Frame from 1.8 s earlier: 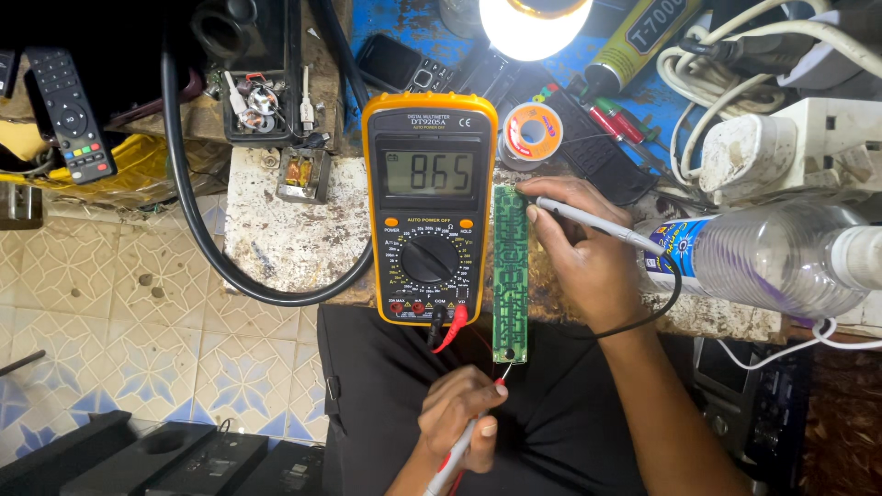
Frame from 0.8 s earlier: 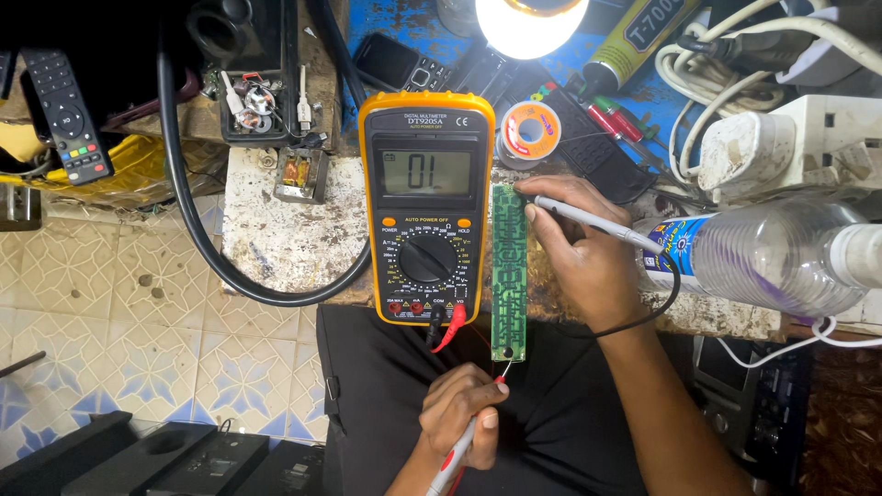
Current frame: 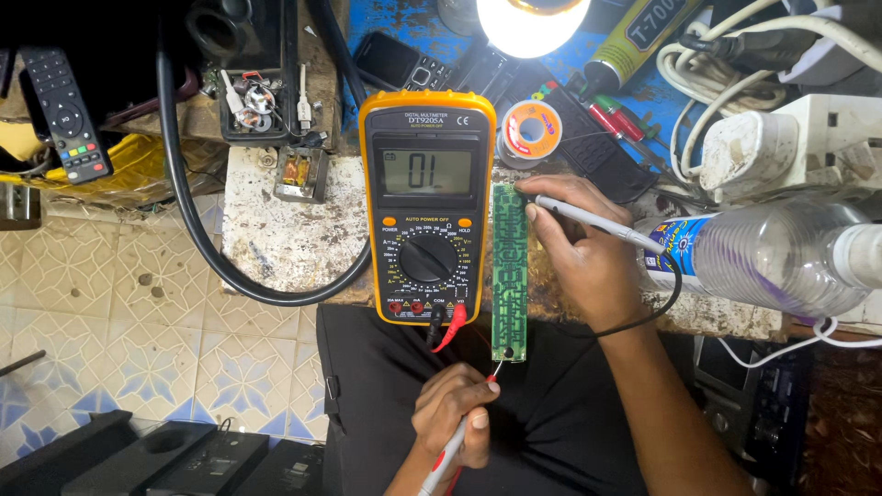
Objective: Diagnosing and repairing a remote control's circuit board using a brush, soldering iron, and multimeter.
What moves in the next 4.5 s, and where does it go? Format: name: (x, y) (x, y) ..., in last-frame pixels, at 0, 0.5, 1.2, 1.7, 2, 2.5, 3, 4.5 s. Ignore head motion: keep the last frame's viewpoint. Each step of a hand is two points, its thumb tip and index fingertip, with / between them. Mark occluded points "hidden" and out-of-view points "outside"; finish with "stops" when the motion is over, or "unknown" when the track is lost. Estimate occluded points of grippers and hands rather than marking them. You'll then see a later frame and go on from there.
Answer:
left hand: (480, 412)/(496, 392) (480, 410)/(495, 392) (480, 406)/(493, 392) (479, 404)/(493, 390) (477, 404)/(492, 390) (478, 403)/(491, 391) (478, 404)/(491, 391) (487, 421)/(491, 371)

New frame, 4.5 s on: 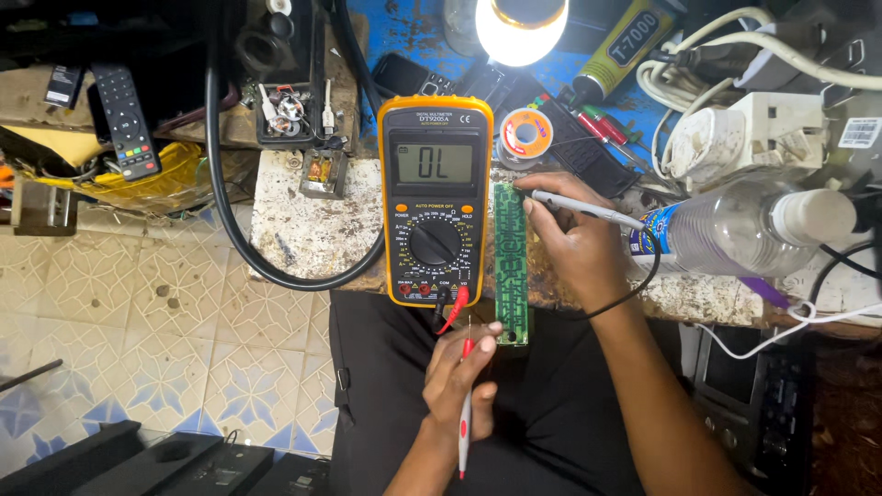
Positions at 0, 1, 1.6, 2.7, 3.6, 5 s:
green remote circuit board: (511, 265) (504, 303) (527, 410) outside outside outside
red multimeter probe: (466, 406) (469, 457) outside outside outside outside
black multimeter probe: (583, 208) (630, 419) hidden outside hidden hidden
left hand: (487, 386)/(490, 342) (500, 401)/(498, 397) outside outside outside outside
right hand: (529, 202)/(518, 187) (591, 373)/(577, 342) outside outside outside outside

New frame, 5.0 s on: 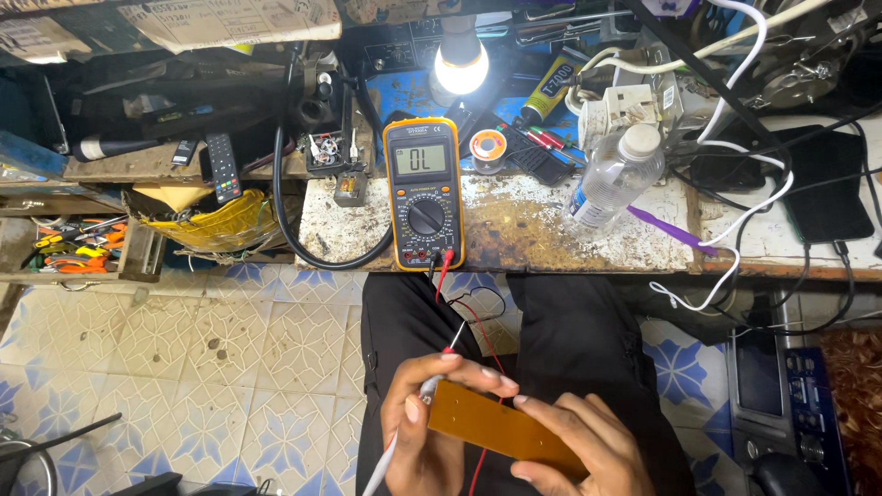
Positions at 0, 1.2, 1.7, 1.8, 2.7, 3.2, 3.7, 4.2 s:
green remote circuit board: (507, 431) (504, 407) (501, 390) (495, 390) (477, 387) (549, 363) (543, 358) (541, 345)
red multimeter probe: (404, 430) (392, 413) (426, 417) (424, 415) (424, 419) (427, 408) (413, 396) (428, 379)
left hand: (410, 403)/(456, 365) (432, 369)/(416, 365) (462, 368)/(466, 340) (459, 370)/(474, 345) (467, 377)/(452, 358) (458, 383)/(451, 367) (383, 387)/(382, 362) (474, 217)/(390, 171)
right hand: (516, 467)/(520, 400) (514, 434)/(533, 383) (558, 420)/(521, 386) (556, 428)/(517, 389) (529, 429)/(498, 403) (541, 404)/(521, 397) (542, 386)/(523, 383) (543, 366)/(531, 383)

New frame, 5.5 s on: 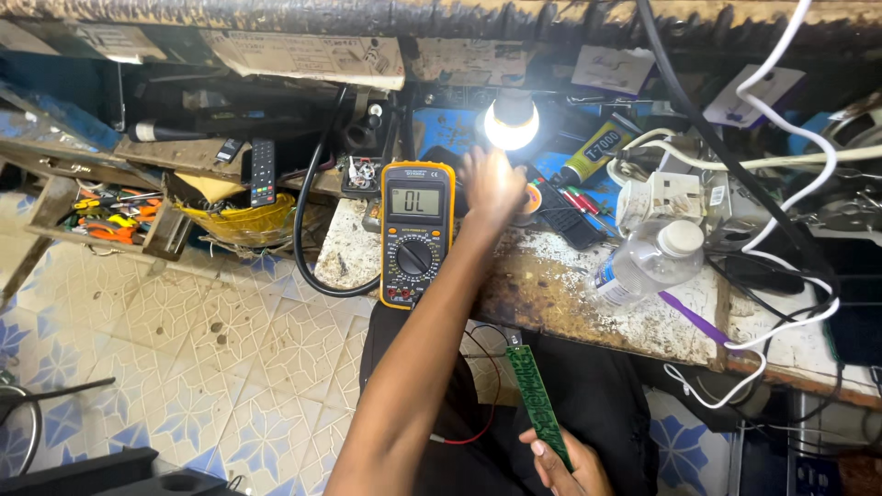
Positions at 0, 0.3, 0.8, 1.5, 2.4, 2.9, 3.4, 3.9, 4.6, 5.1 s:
green remote circuit board: (539, 406) (541, 406) (556, 401) (573, 418) (537, 380) (514, 381) (507, 381) (504, 379) (480, 370) (475, 367)
black remote back casing: hidden hidden (495, 226) (475, 356) (486, 375) (493, 392) (493, 393) (491, 393) (482, 382) (479, 378)
left hand: (519, 167)/(502, 161) (507, 167)/(498, 162) (485, 267)/(483, 263) (442, 364)/(492, 366) (463, 376)/(509, 361) (479, 375)/(518, 391) (479, 376)/(519, 385) (475, 375)/(516, 382) (492, 392)/(502, 378) (485, 393)/(504, 370)
right hand: (535, 437)/(519, 444) (537, 434)/(520, 442) (553, 428)/(538, 438) (532, 452)/(530, 408) (524, 428)/(547, 379) (527, 409)/(535, 367) (519, 407)/(528, 365) (516, 410)/(526, 367) (509, 429)/(513, 392) (494, 434)/(507, 384)

